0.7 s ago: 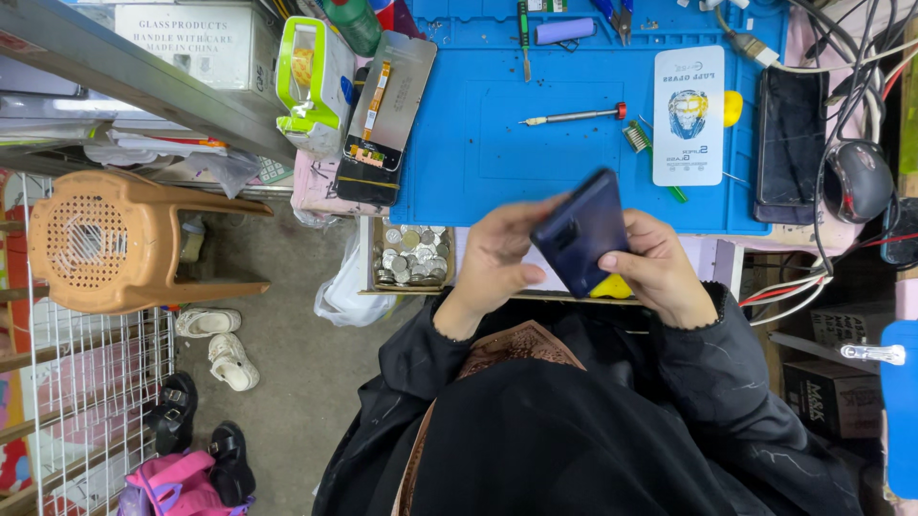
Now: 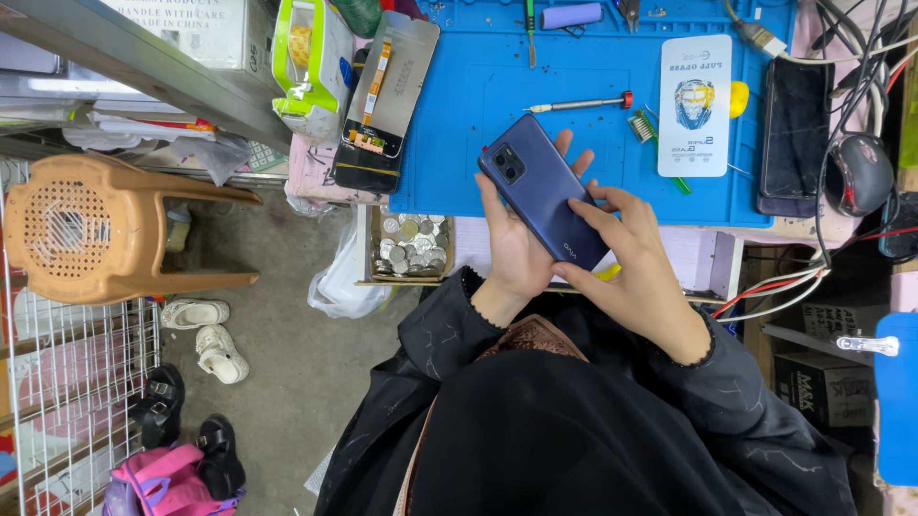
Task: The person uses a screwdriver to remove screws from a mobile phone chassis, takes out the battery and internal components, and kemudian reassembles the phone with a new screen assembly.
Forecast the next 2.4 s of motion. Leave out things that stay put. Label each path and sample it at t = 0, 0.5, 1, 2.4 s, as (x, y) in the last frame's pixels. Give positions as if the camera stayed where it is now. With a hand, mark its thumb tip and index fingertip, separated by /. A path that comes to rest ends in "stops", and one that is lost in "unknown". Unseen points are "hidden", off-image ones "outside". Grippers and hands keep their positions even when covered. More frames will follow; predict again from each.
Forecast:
dark blue smartphone: (545, 193) (539, 192) (535, 194) (574, 163)
left hand: (474, 175)/(544, 131) (487, 167)/(539, 130) (506, 163)/(532, 162) (460, 139)/(484, 97)
right hand: (558, 272)/(573, 203) (554, 279)/(562, 211) (583, 251)/(579, 214) (630, 219)/(633, 164)

